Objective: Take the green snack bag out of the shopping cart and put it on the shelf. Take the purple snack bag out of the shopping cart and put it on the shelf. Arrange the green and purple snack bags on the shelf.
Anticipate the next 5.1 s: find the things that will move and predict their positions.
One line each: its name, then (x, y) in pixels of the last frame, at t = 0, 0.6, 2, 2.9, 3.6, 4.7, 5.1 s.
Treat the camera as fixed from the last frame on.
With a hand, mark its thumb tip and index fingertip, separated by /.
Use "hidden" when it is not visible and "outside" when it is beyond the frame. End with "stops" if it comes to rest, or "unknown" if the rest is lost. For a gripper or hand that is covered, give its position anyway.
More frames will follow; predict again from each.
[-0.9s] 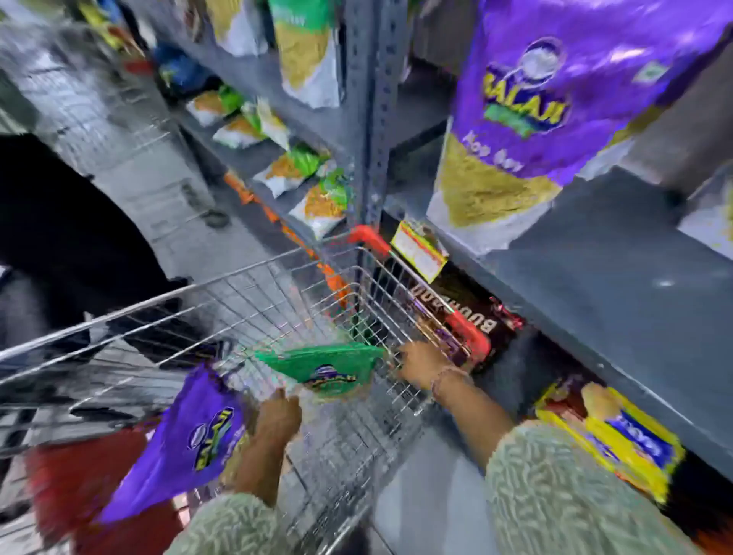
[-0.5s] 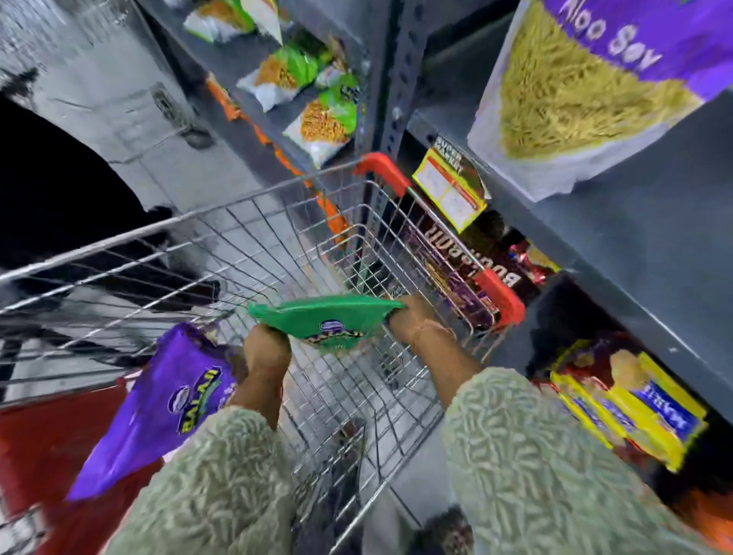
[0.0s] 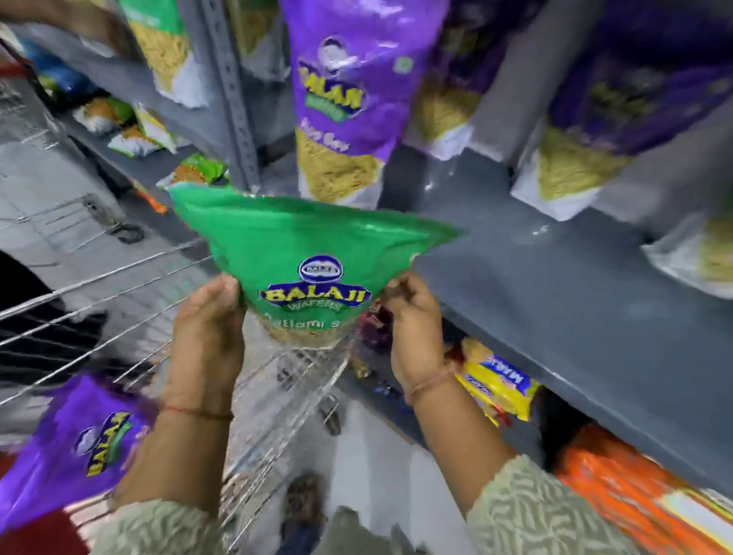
green Balaji Ratlami Sev bag: (312, 275) outside hidden hidden outside stops
purple Balaji Aloo Sev bag: (82, 449) hidden (77, 443) (115, 315) (571, 152) (542, 199) (541, 198)
left hand: (264, 273)/(256, 287) outside (117, 477)/(110, 487) (87, 349)/(62, 355) (477, 147)/(475, 147) (439, 296)/(448, 254) (436, 298)/(444, 252)
right hand: (378, 289)/(377, 285) outside (166, 372)/(167, 361) (215, 309)/(202, 303) (636, 187)/(636, 185) (492, 321)/(519, 300) (491, 328)/(526, 303)

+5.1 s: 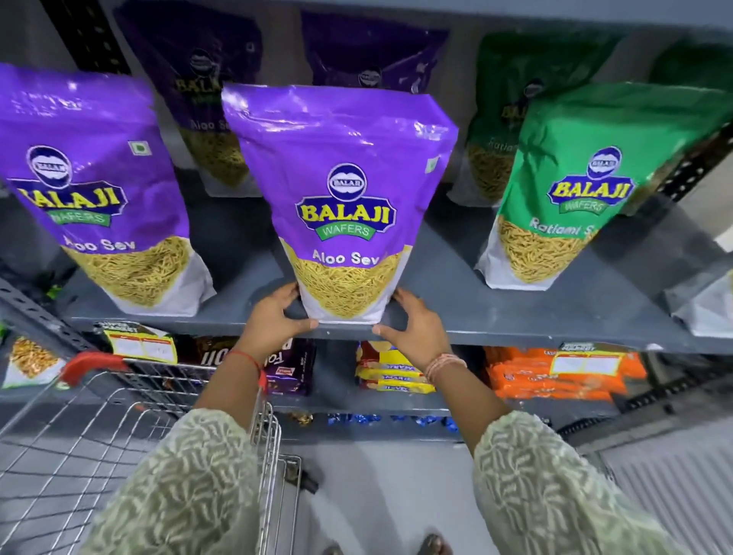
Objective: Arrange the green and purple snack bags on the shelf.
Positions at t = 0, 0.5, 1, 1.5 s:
green Balaji Ratlami Sev bag: (584, 190) (584, 190) (558, 204) (575, 227)
left hand: (317, 327)/(302, 282) (482, 295)/(456, 277) (498, 303)/(464, 277) (500, 332)/(472, 298)
right hand: (373, 325)/(388, 287) (543, 305)/(576, 279) (546, 305)/(552, 285) (563, 329)/(567, 296)

